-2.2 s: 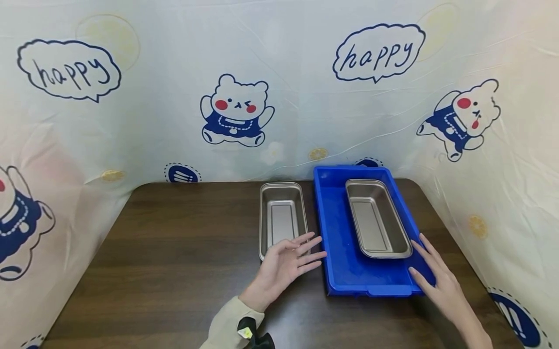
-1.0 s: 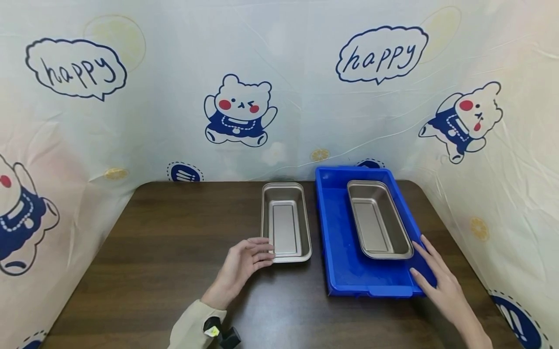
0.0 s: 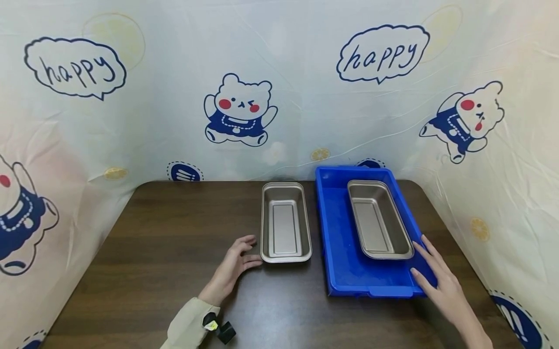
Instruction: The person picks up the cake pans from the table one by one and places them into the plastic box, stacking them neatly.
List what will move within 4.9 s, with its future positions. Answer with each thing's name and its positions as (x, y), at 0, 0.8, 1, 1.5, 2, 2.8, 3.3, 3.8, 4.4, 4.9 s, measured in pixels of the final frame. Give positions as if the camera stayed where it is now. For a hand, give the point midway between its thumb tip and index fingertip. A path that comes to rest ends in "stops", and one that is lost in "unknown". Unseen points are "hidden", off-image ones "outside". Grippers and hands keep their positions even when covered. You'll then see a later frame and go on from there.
left hand: (243, 243) (258, 245) (259, 245) (259, 245) (261, 244) (261, 244) (260, 244) (259, 242) (258, 240) (258, 238)

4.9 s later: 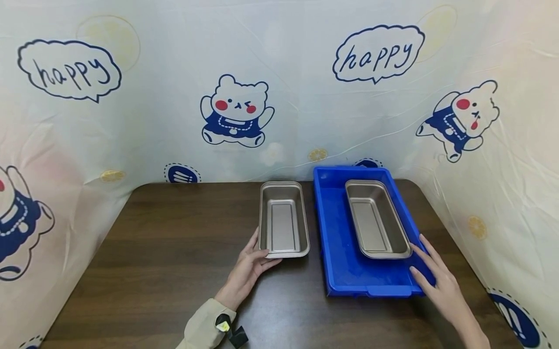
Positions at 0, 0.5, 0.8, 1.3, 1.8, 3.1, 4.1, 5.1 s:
metal rectangular cake pan: (283, 218) (283, 213) (285, 209) (291, 208) (297, 206) (318, 199) (344, 204) (367, 210)
left hand: (256, 239) (255, 234) (256, 230) (261, 227) (267, 225) (287, 216) (314, 219) (338, 221)

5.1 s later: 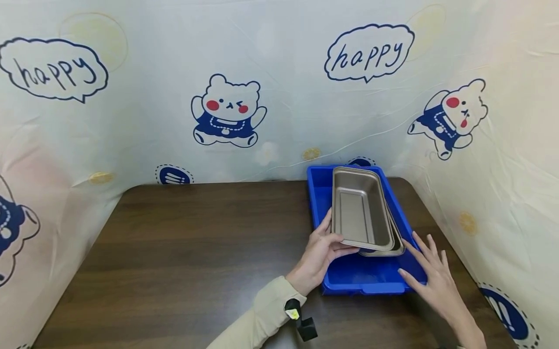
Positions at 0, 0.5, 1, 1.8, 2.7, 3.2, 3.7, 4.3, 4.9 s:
metal rectangular cake pan: (361, 208) (364, 209) (370, 212) (374, 214) (372, 214) (370, 212) (369, 216) stops
left hand: (331, 220) (334, 222) (341, 225) (348, 227) (346, 227) (343, 227) (344, 233) stops

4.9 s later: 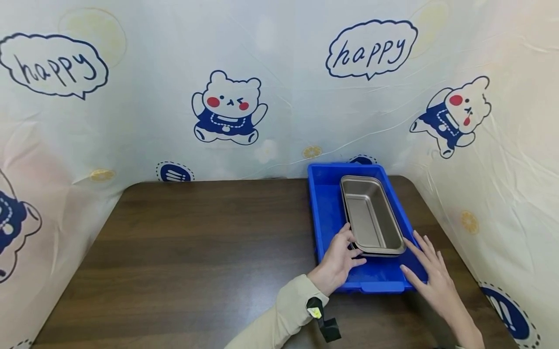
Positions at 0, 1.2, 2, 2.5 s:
left hand: (345, 232) (311, 198) (240, 207) (212, 217)

